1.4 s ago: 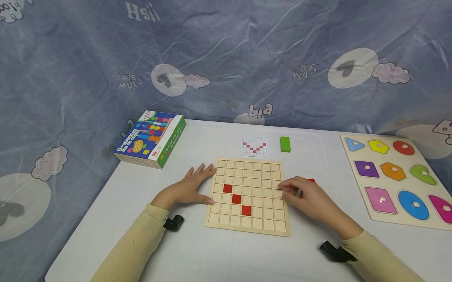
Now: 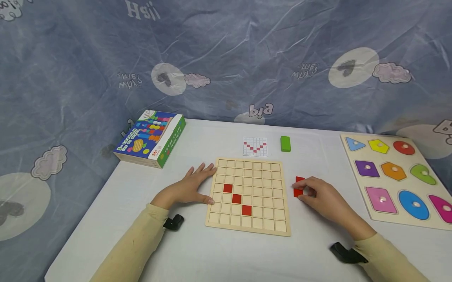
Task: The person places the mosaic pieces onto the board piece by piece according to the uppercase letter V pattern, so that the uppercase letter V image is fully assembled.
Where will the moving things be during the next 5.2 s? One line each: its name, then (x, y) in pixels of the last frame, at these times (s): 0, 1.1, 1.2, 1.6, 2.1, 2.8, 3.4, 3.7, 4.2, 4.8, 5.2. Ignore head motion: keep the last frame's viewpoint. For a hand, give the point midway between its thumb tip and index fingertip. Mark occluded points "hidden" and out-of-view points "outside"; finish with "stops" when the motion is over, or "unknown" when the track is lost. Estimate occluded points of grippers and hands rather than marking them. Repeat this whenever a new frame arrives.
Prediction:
red square mosaic tile: (298, 192) (298, 192) (298, 192) (297, 191) (294, 189) (282, 186) (270, 184) (264, 184) (255, 185) (243, 182) (235, 179)
right hand: (303, 193) (302, 194) (302, 194) (301, 193) (298, 189) (288, 186) (276, 186) (270, 186) (260, 185) (249, 181) (241, 178)

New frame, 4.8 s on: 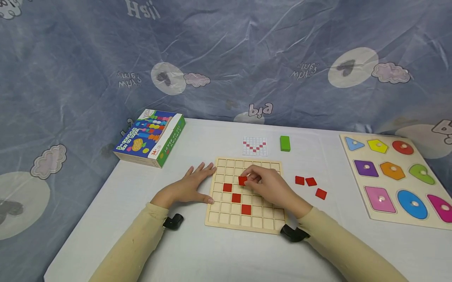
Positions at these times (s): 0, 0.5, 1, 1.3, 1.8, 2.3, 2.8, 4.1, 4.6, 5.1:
red square mosaic tile: (243, 181) (235, 179) (228, 176) (224, 177) (220, 177) stops
right hand: (248, 180) (240, 177) (233, 175) (230, 175) (226, 176) (224, 178) (224, 178) (224, 178) (225, 176) (228, 177)

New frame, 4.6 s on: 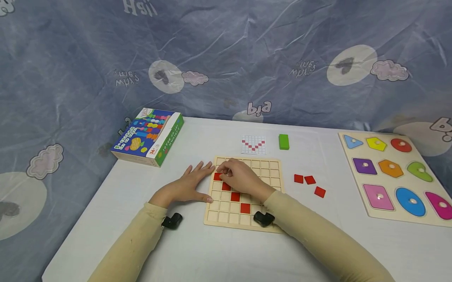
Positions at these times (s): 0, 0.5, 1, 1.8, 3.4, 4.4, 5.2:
red square mosaic tile: (320, 192) (320, 192) (320, 192) (320, 192) (320, 192) (317, 190) (300, 190)
right hand: (224, 175) (227, 176) (233, 179) (252, 186) (309, 190) (319, 193) (303, 191)

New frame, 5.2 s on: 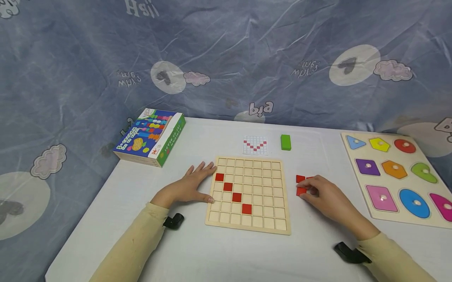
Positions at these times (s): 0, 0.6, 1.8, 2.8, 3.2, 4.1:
red square mosaic tile: (302, 190) (301, 192) (292, 191) (278, 194) (272, 196) (261, 200)
right hand: (305, 192) (305, 193) (299, 191) (285, 195) (278, 196) (268, 200)

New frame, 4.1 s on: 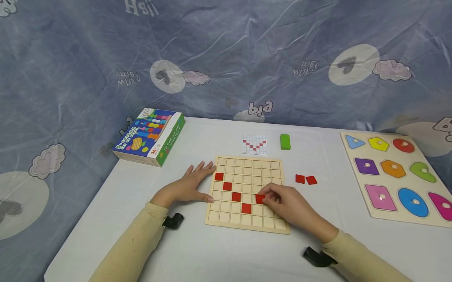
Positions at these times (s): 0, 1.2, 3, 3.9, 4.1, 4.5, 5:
right hand: (267, 199) (264, 200) (264, 200) (276, 198) (282, 197) (295, 192) (305, 182)

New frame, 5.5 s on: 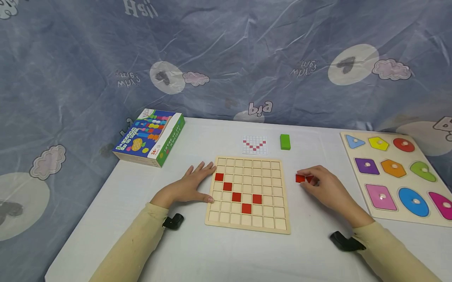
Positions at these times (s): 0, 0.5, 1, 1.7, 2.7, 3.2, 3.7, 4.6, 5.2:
red square mosaic tile: (300, 179) (298, 183) (294, 188) (295, 188) (294, 186) (292, 185) (288, 186) (273, 190) (267, 189)
right hand: (306, 179) (304, 183) (300, 189) (299, 189) (298, 187) (298, 185) (295, 186) (281, 190) (274, 191)

